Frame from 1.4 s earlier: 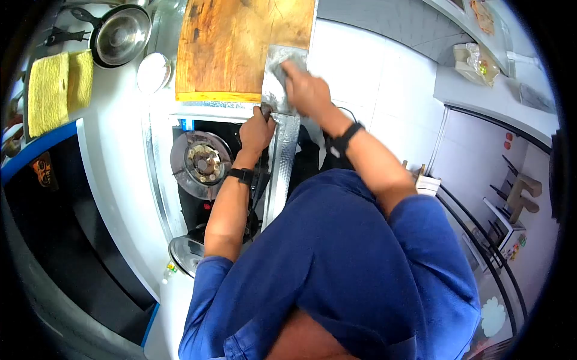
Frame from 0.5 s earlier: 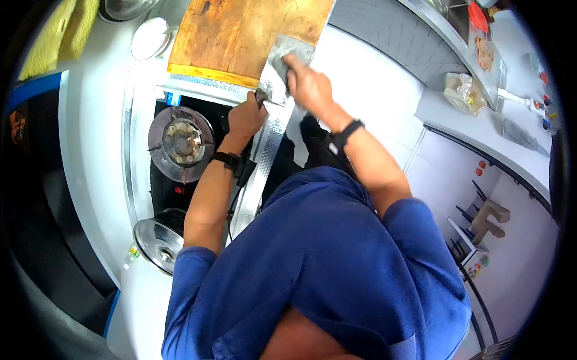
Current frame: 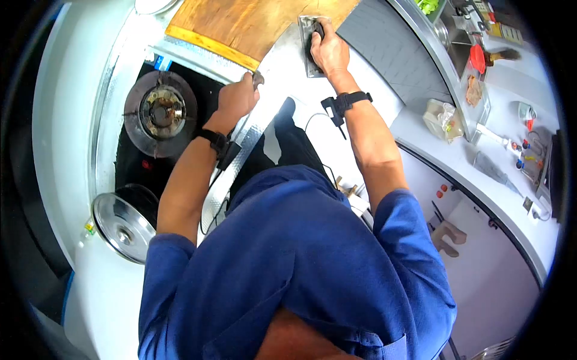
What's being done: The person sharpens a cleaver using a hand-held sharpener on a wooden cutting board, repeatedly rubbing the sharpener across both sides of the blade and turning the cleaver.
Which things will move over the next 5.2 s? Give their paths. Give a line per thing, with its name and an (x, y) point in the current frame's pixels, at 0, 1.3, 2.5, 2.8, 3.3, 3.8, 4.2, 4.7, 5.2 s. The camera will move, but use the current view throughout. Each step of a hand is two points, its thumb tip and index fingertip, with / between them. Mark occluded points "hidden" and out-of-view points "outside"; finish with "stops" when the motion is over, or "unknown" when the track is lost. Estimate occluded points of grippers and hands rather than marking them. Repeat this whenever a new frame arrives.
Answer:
steel cleaver with brown handle: (287, 58) (288, 56) (282, 60) (284, 60) (286, 56) (287, 58) (300, 39) (308, 31) (310, 55)
rectangular sharpener with black handle: (316, 46) (286, 80) (296, 76) (307, 58) (289, 80) (360, 68) (376, 99) (376, 89) (382, 83)
left hand: (255, 91)/(247, 82) (257, 91)/(247, 82) (257, 91)/(246, 81) (257, 90)/(245, 81) (257, 90)/(248, 82) (257, 89)/(248, 79) (284, 62)/(289, 74) (293, 68)/(304, 78) (295, 91)/(286, 85)
right hand: (316, 32)/(318, 22) (282, 73)/(283, 57) (295, 72)/(296, 61) (305, 53)/(308, 42) (288, 70)/(289, 56) (369, 56)/(378, 45) (385, 89)/(391, 79) (383, 78)/(389, 66) (387, 73)/(391, 61)

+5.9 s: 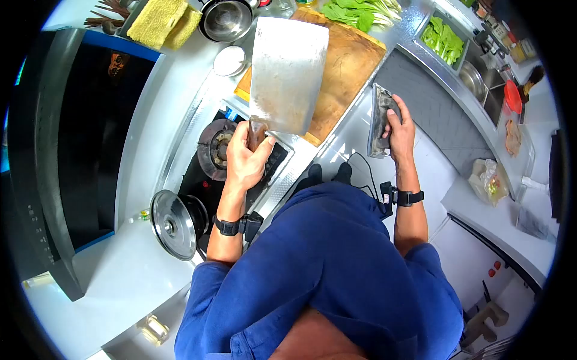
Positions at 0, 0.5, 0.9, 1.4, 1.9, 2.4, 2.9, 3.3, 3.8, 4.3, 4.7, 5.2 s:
steel cleaver with brown handle: (285, 83) (288, 100) (299, 118) (307, 126) (318, 124) (317, 123) (313, 120) stops
rectangular sharpener with black handle: (381, 121) (378, 111) (371, 109) (367, 139) (341, 143) (315, 139) (311, 117) (311, 119) (308, 137) (307, 139) (308, 138) (310, 119)
left hand: (272, 140)/(264, 131) (275, 146)/(270, 140) (290, 154)/(287, 147) (292, 153)/(292, 149) (303, 146)/(297, 141) (300, 147)/(294, 142) stops
right hand: (388, 110)/(391, 97) (393, 105)/(378, 95) (387, 102)/(372, 91) (380, 128)/(372, 115) (340, 135)/(353, 118) (313, 133)/(319, 116) (308, 106)/(311, 96) (307, 106)/(309, 96) (306, 131)/(308, 118) (305, 133)/(307, 119) (307, 132)/(308, 118) (307, 107)/(310, 97)

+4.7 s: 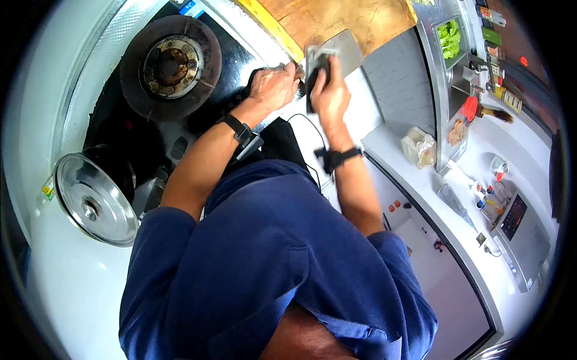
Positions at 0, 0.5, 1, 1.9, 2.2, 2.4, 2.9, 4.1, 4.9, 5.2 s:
rectangular sharpener with black handle: (321, 78) (330, 55) (322, 75) (322, 75) (320, 90) (328, 59) (321, 92) (320, 85) (322, 84) (320, 93)
right hand: (322, 70)/(331, 55) (332, 41)/(342, 30) (325, 65)/(334, 52) (325, 66)/(334, 52) (320, 79)/(332, 64) (331, 48)/(341, 39) (323, 80)/(333, 67) (320, 76)/(329, 61) (322, 75)/(333, 62) (319, 84)/(332, 67)

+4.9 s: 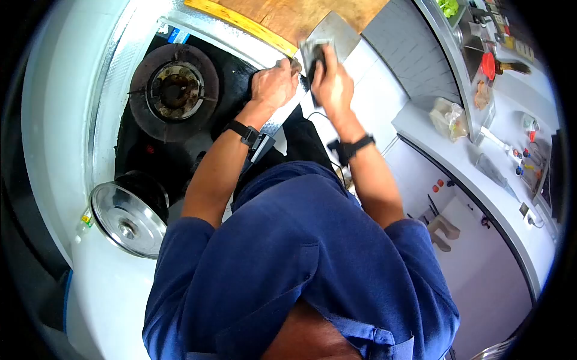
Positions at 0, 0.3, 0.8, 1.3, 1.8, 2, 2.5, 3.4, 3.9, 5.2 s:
steel cleaver with brown handle: (326, 44) (326, 45) (326, 44) (327, 43) (325, 43) (324, 42) (325, 44) (325, 44) (316, 50) (321, 42)
rectangular sharpener with black handle: (320, 72) (320, 82) (318, 64) (316, 55) (319, 84) (317, 49) (316, 73) (318, 64) (325, 48) (331, 39)
right hand: (318, 63)/(325, 47) (317, 73)/(324, 53) (318, 55)/(324, 39) (316, 47)/(325, 32) (314, 71)/(323, 54) (313, 40)/(323, 27) (312, 66)/(323, 49) (316, 56)/(326, 39) (325, 16)/(335, 8) (531, 272)/(505, 271)

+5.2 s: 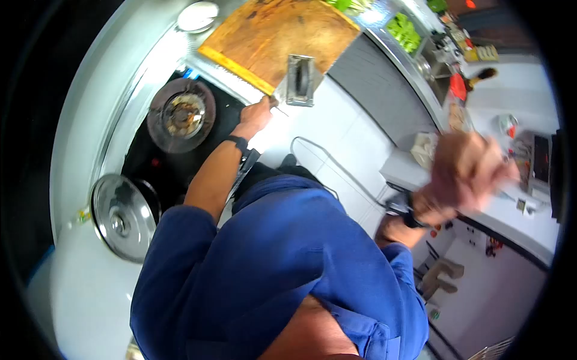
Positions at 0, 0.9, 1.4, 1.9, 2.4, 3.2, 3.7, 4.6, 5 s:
rectangular sharpener with black handle: (300, 80) (300, 80) (300, 80) (300, 80) (300, 80) (300, 87) (296, 109) (295, 108) (292, 101)
right hand: (515, 166)/(478, 183) (465, 233)/(461, 223) (455, 229)/(453, 221) (459, 228)/(461, 220) (316, 71)/(331, 64) (298, 82)/(303, 67) (294, 104)/(298, 86) (292, 104)/(295, 86) (291, 96)/(293, 79)

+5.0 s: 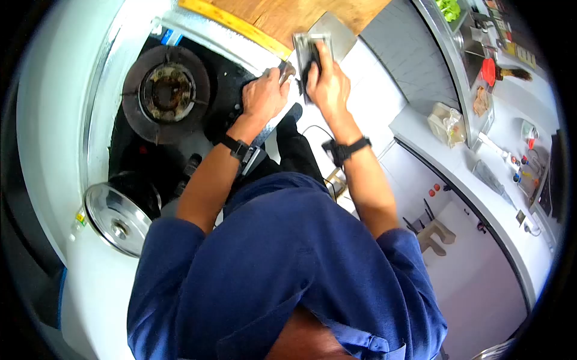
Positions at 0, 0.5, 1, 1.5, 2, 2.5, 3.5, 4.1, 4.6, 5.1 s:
rectangular sharpener with black handle: (314, 68) (334, 38) (326, 60) (329, 69) (349, 38) (335, 58) (347, 32) (335, 53) (326, 53) (332, 53)
right hand: (315, 65)/(320, 42) (340, 29)/(347, 15) (330, 64)/(340, 50) (330, 70)/(345, 54) (351, 40)/(362, 28) (341, 56)/(352, 43) (352, 35)/(359, 22) (340, 58)/(345, 44) (331, 48)/(338, 34) (336, 47)/(349, 34)

